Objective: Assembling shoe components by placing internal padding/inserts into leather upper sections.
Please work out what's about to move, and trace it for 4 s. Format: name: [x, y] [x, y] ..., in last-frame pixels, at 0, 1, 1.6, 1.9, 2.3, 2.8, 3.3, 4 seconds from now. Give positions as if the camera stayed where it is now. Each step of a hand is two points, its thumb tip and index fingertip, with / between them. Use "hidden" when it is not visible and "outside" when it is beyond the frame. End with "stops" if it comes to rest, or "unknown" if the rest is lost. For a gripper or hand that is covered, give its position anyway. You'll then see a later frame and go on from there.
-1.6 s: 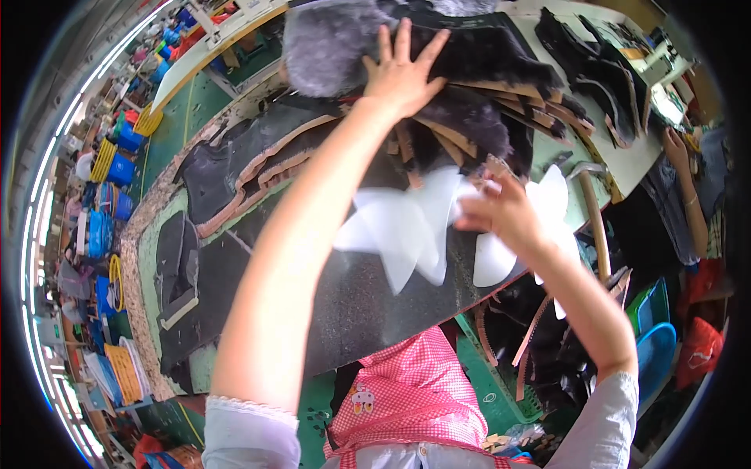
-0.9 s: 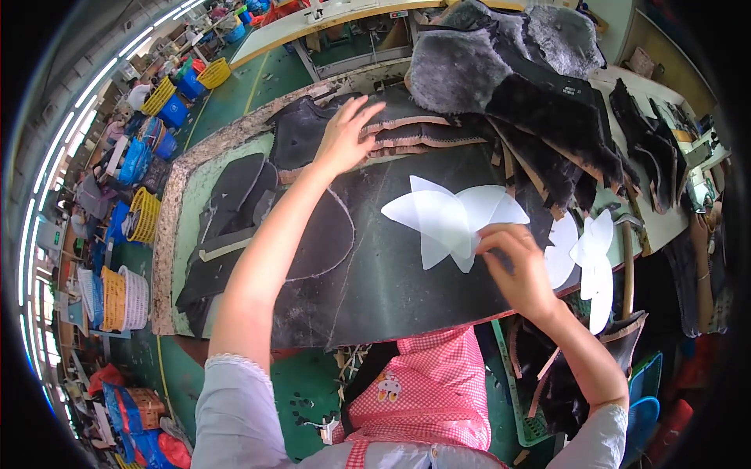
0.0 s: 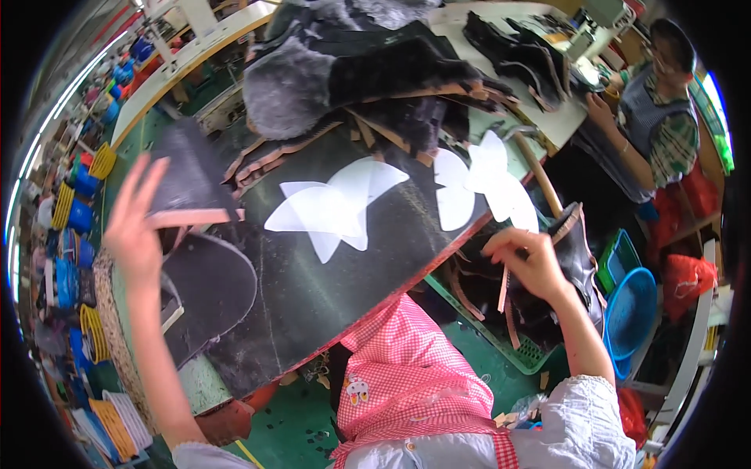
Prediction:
black leather boot upper: [188, 185] [247, 260] [247, 260] [247, 260] [247, 260] [248, 266] [241, 257] [232, 290]
bunch of white rounded heel inserts: [483, 185] [469, 230] [436, 250] [434, 243] [472, 175] [435, 191] stops
white notched heel insert: hidden [413, 218] [374, 267] [350, 260] [320, 319] [429, 229] [467, 219] [330, 293]
left hand: [149, 208]/[168, 159] [422, 257]/[438, 225] [379, 299]/[352, 202] [365, 299]/[340, 232] [328, 357]/[318, 314] [265, 313]/[284, 287] [259, 278]/[269, 253] [291, 290]/[299, 301]
right hand: [502, 254]/[494, 248] [489, 245]/[489, 216] [458, 270]/[449, 239] [462, 256]/[455, 228] [491, 171]/[502, 143] [458, 217]/[435, 204] [459, 180]/[453, 194] [348, 269]/[361, 275]

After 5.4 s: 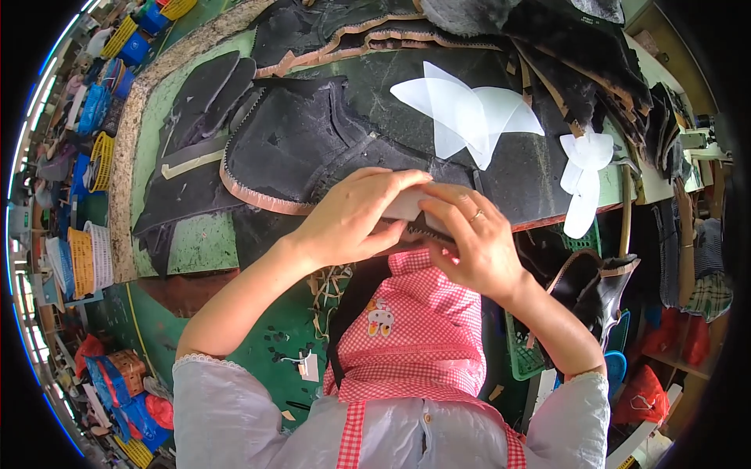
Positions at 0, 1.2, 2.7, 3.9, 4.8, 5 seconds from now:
black leather boot upper: [340, 158] [357, 181] [382, 187] [346, 153] [446, 159] [452, 157]
white notched heel insert: [408, 204] [440, 233] [537, 176] stops
bunch of white pointed toe inserts: [467, 114] [467, 114] [475, 115] [493, 97] stops
white crescent toe insert: hidden hidden hidden [435, 230] [372, 208] [371, 205]
left hand: [400, 227]/[426, 173] [427, 236]/[442, 214] [423, 102]/[422, 93] [359, 215]/[351, 202] [340, 194]/[336, 203] [339, 192]/[336, 202]
right hand: [438, 239]/[434, 200] [480, 206]/[474, 182] [479, 58]/[477, 66] [413, 205]/[384, 234] [392, 197]/[400, 207] [390, 204]/[400, 203]

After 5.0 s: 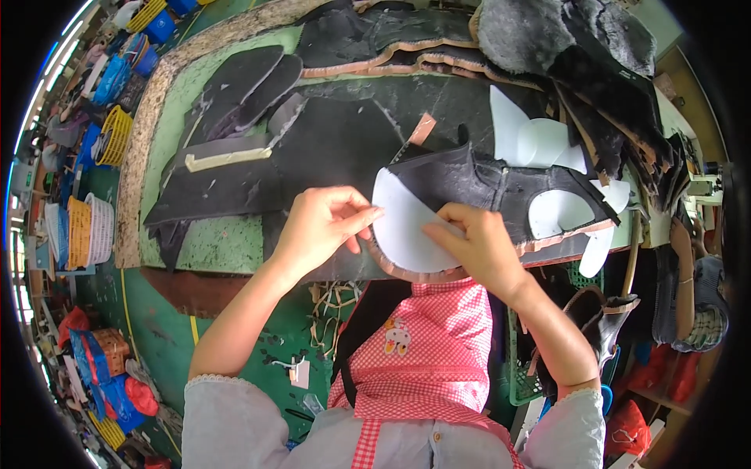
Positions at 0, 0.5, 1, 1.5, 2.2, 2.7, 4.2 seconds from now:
black leather boot upper: [487, 191] [490, 206] [527, 196] [579, 215] [538, 236] [539, 249] [415, 284]
white crescent toe insert: [407, 229] [411, 234] [388, 221] [414, 276] [449, 350] [479, 337] hidden
dark lining piece with beige tape: [287, 161] [287, 161] [287, 161] [287, 161] [287, 161] [323, 156] [406, 171]
left hand: [379, 212]/[373, 221] [400, 217]/[386, 209] [505, 239]/[518, 207] [587, 239]/[576, 233] [542, 275]/[502, 287] [350, 212]/[373, 190] [272, 155]/[268, 144]
right hand: [427, 230]/[433, 229] [396, 327]/[415, 257] [417, 302]/[412, 277] [601, 245]/[577, 216] [578, 248]/[572, 225] [597, 244]/[586, 220] [368, 220]/[371, 216]

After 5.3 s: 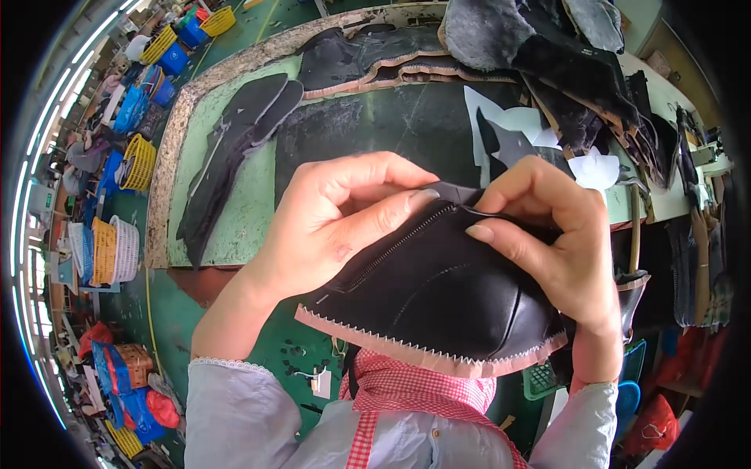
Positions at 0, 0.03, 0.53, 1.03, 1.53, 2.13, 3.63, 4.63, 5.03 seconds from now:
black leather boot upper: [434, 287] [431, 288] [451, 290] [443, 301] [448, 315] [510, 351] outside [571, 428] [570, 433]
dark lining piece with beige tape: [464, 193] [461, 194] [453, 199] [463, 241] [488, 252] [501, 265] [550, 387] [596, 392] [597, 388]
left hand: [418, 199]/[429, 188] [418, 199]/[431, 188] [417, 224]/[430, 215] [409, 249]/[403, 237] [438, 281]/[448, 259] [428, 277]/[440, 246] [549, 411]/[568, 412] [598, 407]/[604, 399] [587, 411]/[603, 399]
right hand: [474, 230]/[492, 213] [473, 229]/[491, 212] [472, 224]/[490, 212] [502, 270]/[530, 259] [516, 288]/[543, 269] [551, 304]/[579, 288] [553, 445]/[570, 449] [605, 425]/[626, 408] [614, 426]/[619, 419]

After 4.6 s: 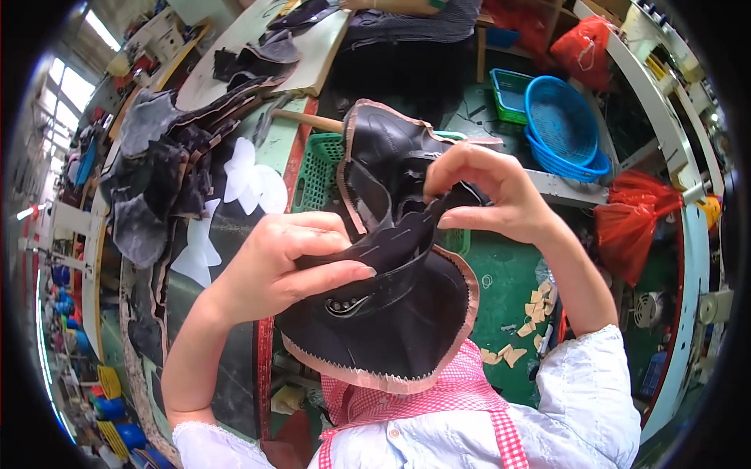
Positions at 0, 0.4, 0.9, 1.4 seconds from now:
black leather boot upper: [381, 311] [364, 327] [346, 313] [331, 308]
dark lining piece with beige tape: [393, 240] [368, 250] [348, 239] [336, 252]
left hand: [360, 276]/[361, 261] [347, 300]/[351, 268] [319, 293]/[331, 252] [294, 292]/[300, 262]
right hand: [443, 228]/[436, 186] [424, 231]/[431, 211] [401, 221]/[410, 196] [382, 228]/[401, 210]

